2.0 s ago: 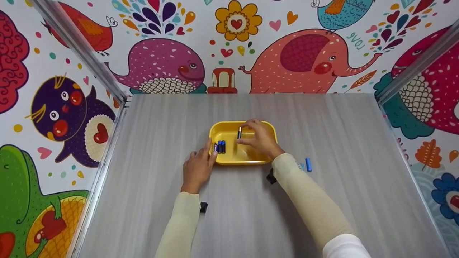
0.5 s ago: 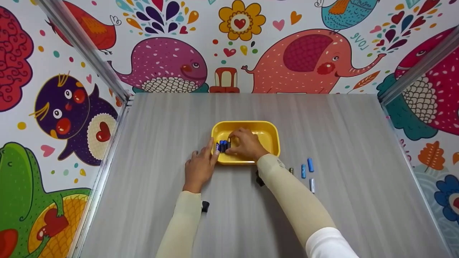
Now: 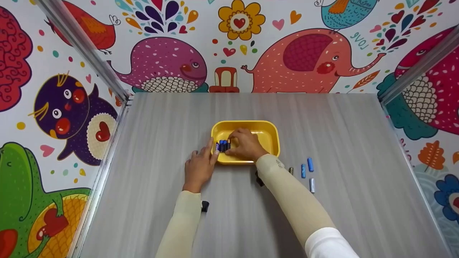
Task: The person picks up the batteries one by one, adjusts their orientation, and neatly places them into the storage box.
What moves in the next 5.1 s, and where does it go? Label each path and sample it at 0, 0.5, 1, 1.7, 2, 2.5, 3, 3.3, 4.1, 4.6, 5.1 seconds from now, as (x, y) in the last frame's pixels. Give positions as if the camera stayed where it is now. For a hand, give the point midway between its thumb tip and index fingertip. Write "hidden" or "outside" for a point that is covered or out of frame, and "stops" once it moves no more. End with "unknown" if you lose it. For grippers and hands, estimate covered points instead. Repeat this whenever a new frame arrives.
plain blue battery: (311, 164) (311, 164) (311, 164) (311, 164) (311, 164) (311, 164) (311, 164) (311, 164) (311, 163) (309, 160) (302, 151)
right hand: (227, 150) (227, 150) (226, 149) (264, 131) (290, 133) (307, 154) (310, 165) (308, 167) (308, 168) (307, 165) (299, 156)

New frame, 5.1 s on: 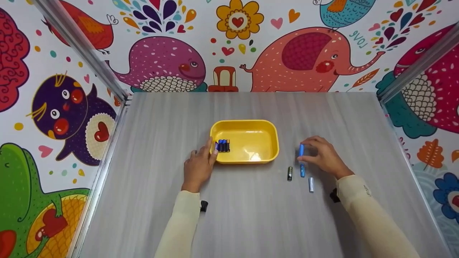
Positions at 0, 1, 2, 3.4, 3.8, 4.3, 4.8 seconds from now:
plain blue battery: (301, 150) (264, 136) (239, 139) (232, 144) stops
right hand: (298, 156) (262, 141) (236, 143) (229, 149) (229, 149) (229, 146) (247, 131)

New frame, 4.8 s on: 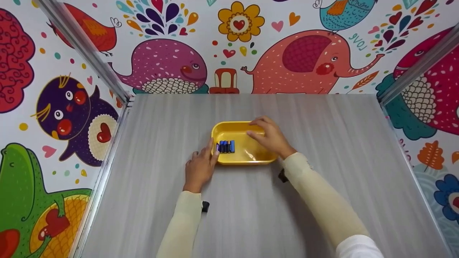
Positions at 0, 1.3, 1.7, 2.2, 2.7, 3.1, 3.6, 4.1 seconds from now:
light blue patterned battery: (303, 171) (303, 171) (303, 171) (303, 171) (303, 170) (297, 164) (286, 153) (273, 146)
right hand: (248, 132) (302, 172) (301, 175) (301, 176) (301, 175) (295, 169) (283, 158) (271, 151)

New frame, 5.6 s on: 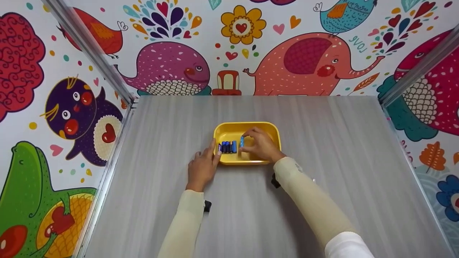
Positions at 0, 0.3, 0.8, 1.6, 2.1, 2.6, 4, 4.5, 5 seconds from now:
right hand: (240, 147) (237, 148) (236, 149) (236, 151) (236, 146) (250, 132) (312, 188) (310, 189) (308, 186)

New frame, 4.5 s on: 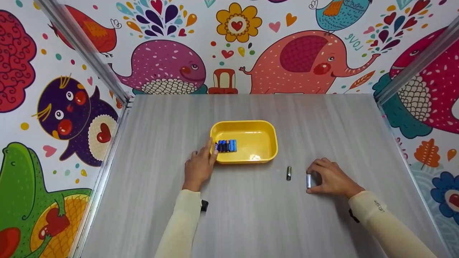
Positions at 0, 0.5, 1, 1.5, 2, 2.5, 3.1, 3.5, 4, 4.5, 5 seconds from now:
silver-white battery: (308, 181) (307, 178) (298, 170) (282, 157) (264, 143) (249, 137) (239, 142) stops
right hand: (307, 187) (305, 184) (296, 176) (279, 162) (262, 149) (248, 142) (238, 147) stops

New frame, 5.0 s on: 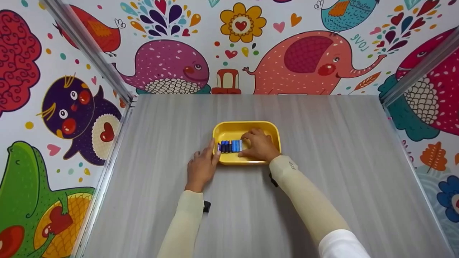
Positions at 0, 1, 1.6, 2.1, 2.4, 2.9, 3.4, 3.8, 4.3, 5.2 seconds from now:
dark green and black battery: (292, 175) (292, 175) (292, 175) (292, 175) (292, 175) (292, 172) (291, 162) (285, 148) (265, 140) (247, 140)
right hand: (239, 150) (266, 135) (292, 157) (292, 176) (291, 180) (290, 178) (289, 168) (282, 155) (264, 145) (246, 145)

